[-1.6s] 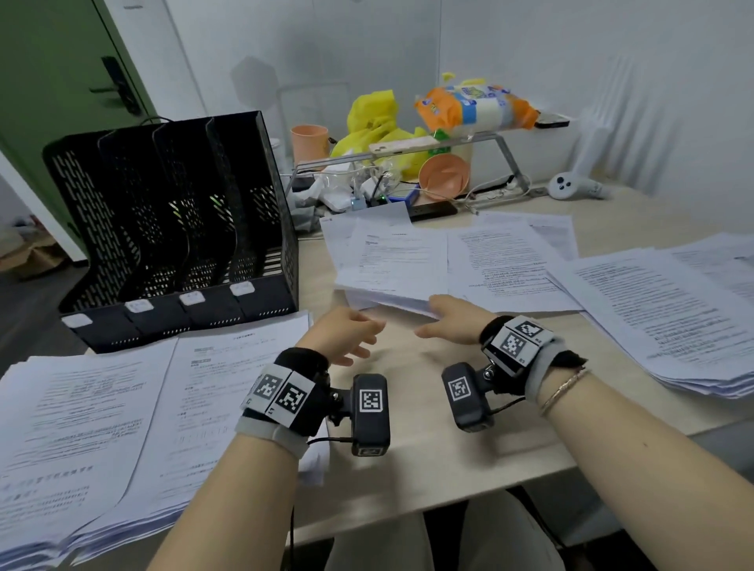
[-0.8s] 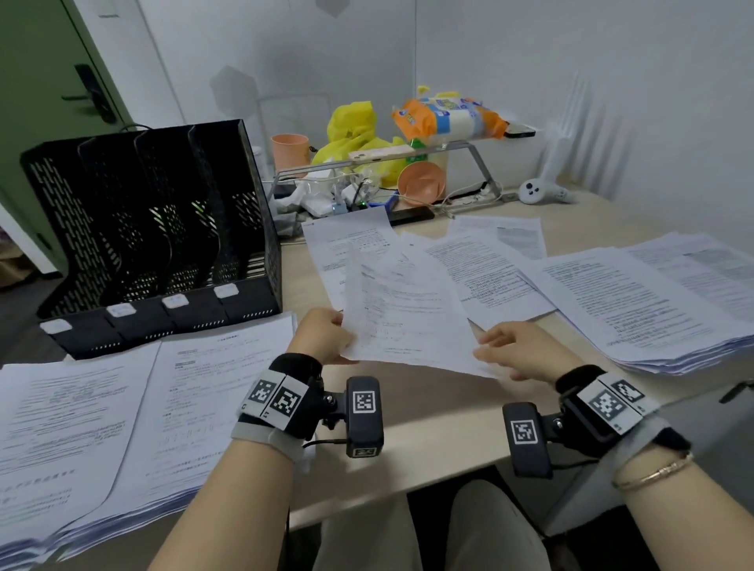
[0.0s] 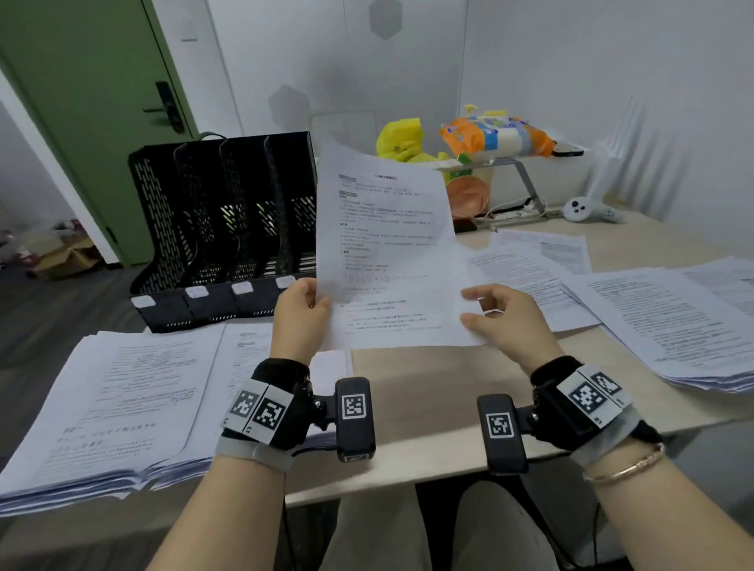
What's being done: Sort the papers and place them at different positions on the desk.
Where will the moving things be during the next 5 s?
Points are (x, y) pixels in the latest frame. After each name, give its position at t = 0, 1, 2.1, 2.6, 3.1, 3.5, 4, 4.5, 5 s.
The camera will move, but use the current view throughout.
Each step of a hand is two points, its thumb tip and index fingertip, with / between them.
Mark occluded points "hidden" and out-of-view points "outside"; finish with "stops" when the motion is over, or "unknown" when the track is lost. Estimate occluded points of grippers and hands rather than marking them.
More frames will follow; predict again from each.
printed sheet with headings: (389, 253) (256, 397) (261, 365) stops
printed sheet with headings: hidden (439, 284) (439, 284) (439, 284) (434, 315) (412, 286) (412, 237) (394, 221) (298, 272)
left hand: (324, 298)/(332, 287) (213, 400)/(207, 381) (380, 302)/(378, 308) (405, 310)/(403, 321) (398, 322)/(393, 336) (364, 317)/(378, 305) (348, 307)/(370, 286) (316, 317)/(338, 281) (241, 314)/(243, 311)
right hand: (461, 312)/(460, 291) (341, 422)/(343, 406) (429, 332)/(423, 321) (454, 340)/(471, 309) (480, 349)/(481, 364) (482, 345)/(492, 315) (506, 321)/(481, 299) (469, 309)/(459, 292) (391, 337)/(377, 321)

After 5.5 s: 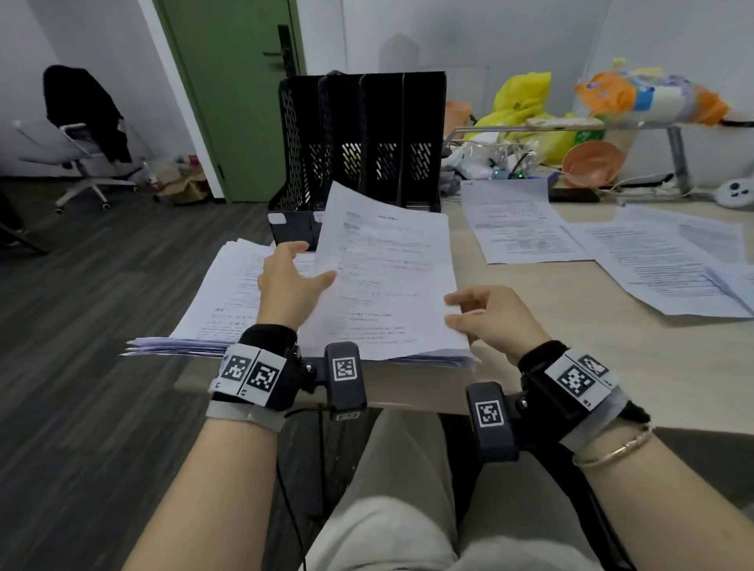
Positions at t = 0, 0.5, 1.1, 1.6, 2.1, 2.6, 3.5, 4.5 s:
printed sheet with headings: (383, 277) (390, 298) stops
densely printed sheet: (654, 266) (654, 266) (654, 266) (659, 266) (647, 264) (617, 237) (630, 182) outside
left hand: (331, 269)/(306, 245) (377, 316)/(370, 311) (505, 255)/(496, 256) (615, 288)/(603, 296) (677, 301)/(596, 256) (563, 206)/(578, 218) (565, 197)/(574, 176) (713, 194)/(712, 231)
right hand: (447, 318)/(445, 302) (446, 345)/(449, 324) (561, 294)/(560, 283) (650, 332)/(673, 319) (656, 255)/(657, 217) (718, 202)/outside outside outside

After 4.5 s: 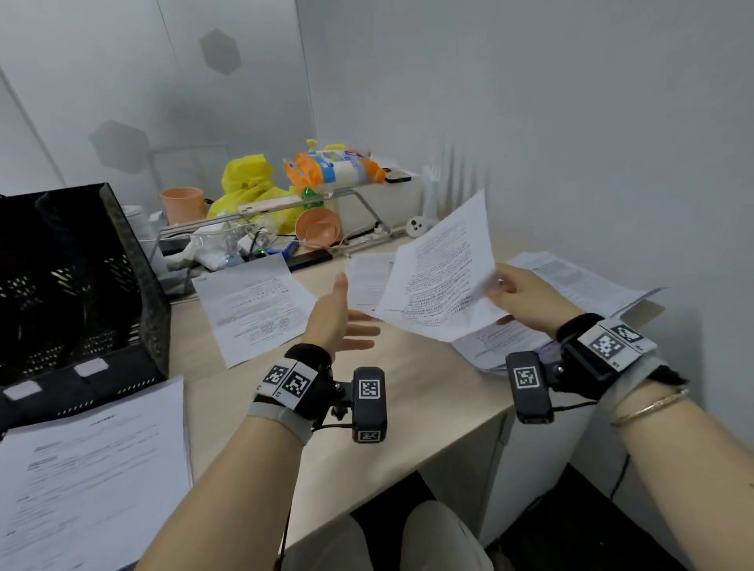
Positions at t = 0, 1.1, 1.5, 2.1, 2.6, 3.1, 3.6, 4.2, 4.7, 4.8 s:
densely printed sheet: (442, 277) (477, 304) (479, 315) (498, 313) stops
two-column printed sheet: (368, 280) (368, 280) (368, 280) (368, 280) (368, 280) (358, 267) (381, 228) (342, 265) (329, 326) (331, 327)
printed sheet with mixed text: (256, 306) (256, 306) (256, 306) (256, 306) (256, 306) (259, 301) (284, 286) (323, 373) (318, 363) (309, 353)
left hand: (344, 271)/(361, 295) (487, 334)/(486, 327) (497, 353)/(473, 338) (375, 303)/(371, 312) (312, 339)/(298, 329) (316, 324)/(292, 318) (292, 311)/(298, 314) (242, 373)/(243, 381) (238, 370)/(234, 364) (242, 367)/(236, 362)
right hand: (487, 289)/(469, 276) (539, 305)/(535, 305) (547, 319)/(547, 313) (409, 300)/(406, 301) (353, 330)/(368, 327) (366, 299)/(367, 279) (388, 268)/(388, 239) (348, 329)/(342, 307) (372, 317)/(358, 303) (374, 313)/(365, 311)

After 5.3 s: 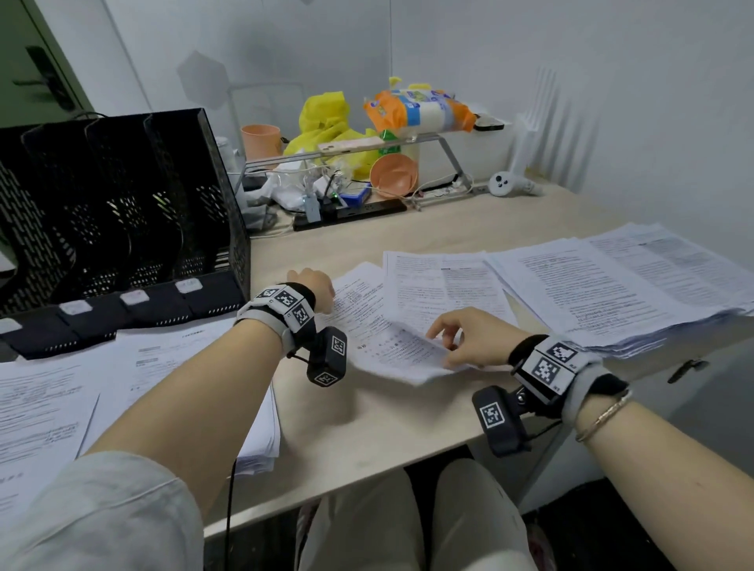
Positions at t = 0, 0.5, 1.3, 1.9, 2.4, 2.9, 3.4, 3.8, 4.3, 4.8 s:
two-column printed sheet: (445, 292) (411, 273) (444, 220) (608, 193) (704, 219) (691, 270) (668, 263) stops
printed sheet with mixed text: (375, 327) (379, 327) (385, 312) (385, 312) (385, 312) (385, 312) (385, 312) (385, 312) (385, 312) (373, 335)
left hand: (330, 306)/(328, 299) (361, 340)/(355, 311) (407, 247)/(415, 229) (570, 228)/(575, 210) (685, 262)/(649, 244) (630, 340)/(616, 297) (629, 292)/(609, 274) (564, 267)/(546, 262) (423, 290)/(399, 290) (354, 325)/(328, 321)
right hand: (448, 359)/(430, 344) (441, 301)/(438, 301) (512, 297)/(499, 288) (675, 273)/(664, 253) outside/(753, 259) outside/(730, 310) outside/(719, 266) (627, 261)/(606, 243) (454, 295)/(459, 296) (435, 351)/(448, 328)

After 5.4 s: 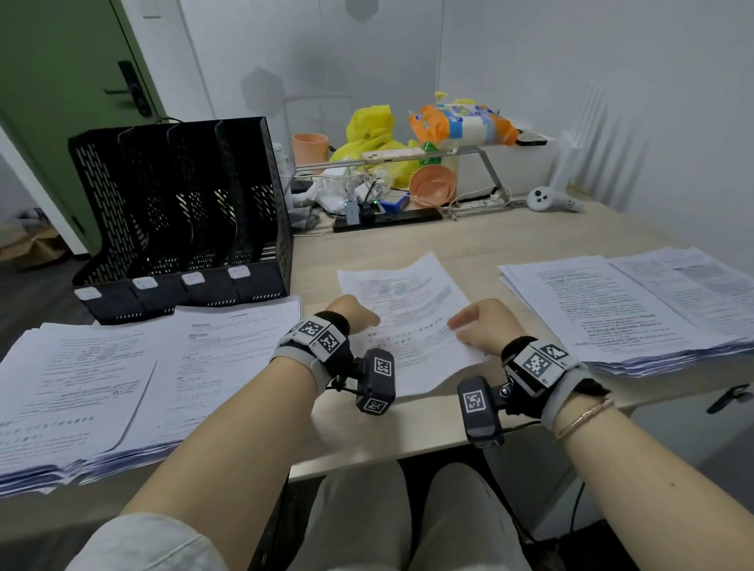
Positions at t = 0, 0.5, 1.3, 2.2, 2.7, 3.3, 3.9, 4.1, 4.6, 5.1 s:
printed sheet with mixed text: (406, 320) (390, 223) (159, 267) (63, 393) (71, 390) stops
paper stack with headings: (218, 371) (218, 371) (218, 371) (218, 371) (218, 371) (218, 371) (233, 367) (246, 368) (363, 336) (410, 284)
left hand: (376, 319)/(363, 325) (334, 274)/(330, 264) (51, 309)/(61, 295) outside outside (198, 323)/(201, 323) (247, 372)/(229, 391) (265, 374)/(251, 384) (362, 335)/(341, 337) (393, 293)/(370, 291)
right hand: (463, 331)/(448, 326) (438, 272)/(425, 257) (205, 315)/(207, 282) (83, 424)/(107, 387) (52, 420)/(91, 381) (264, 351)/(281, 333) (293, 413)/(286, 399) (337, 394)/(319, 396) (448, 347)/(438, 344) (489, 288)/(472, 286)

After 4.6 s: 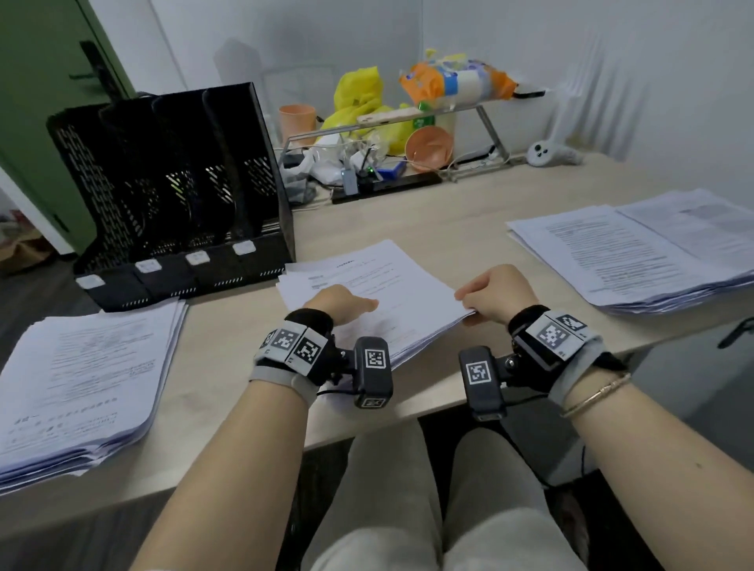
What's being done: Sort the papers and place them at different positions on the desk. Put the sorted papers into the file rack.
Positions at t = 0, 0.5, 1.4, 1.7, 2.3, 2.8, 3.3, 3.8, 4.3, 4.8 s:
paper stack with headings: (375, 304) (415, 249) (404, 236) (418, 229) stops
thick paper stack with mixed text: (82, 389) (82, 389) (82, 389) (82, 389) (82, 389) (95, 396) (87, 381) (74, 383) (90, 380) (118, 374)
left hand: (377, 300)/(354, 305) (402, 257)/(377, 257) (369, 219)/(360, 213) (252, 231)/(244, 225) (93, 382)/(82, 372) (133, 413)/(86, 390) (124, 407)/(79, 390) (125, 407)/(78, 384) (121, 407)/(75, 385) (137, 393)/(108, 381)
right hand: (466, 303)/(456, 301) (500, 243)/(483, 243) (419, 213)/(429, 200) (321, 248)/(329, 232) (153, 366)/(180, 339) (142, 374)/(143, 371) (127, 376)/(119, 362) (106, 381)/(103, 354) (100, 391)/(114, 383) (134, 393)/(131, 355)

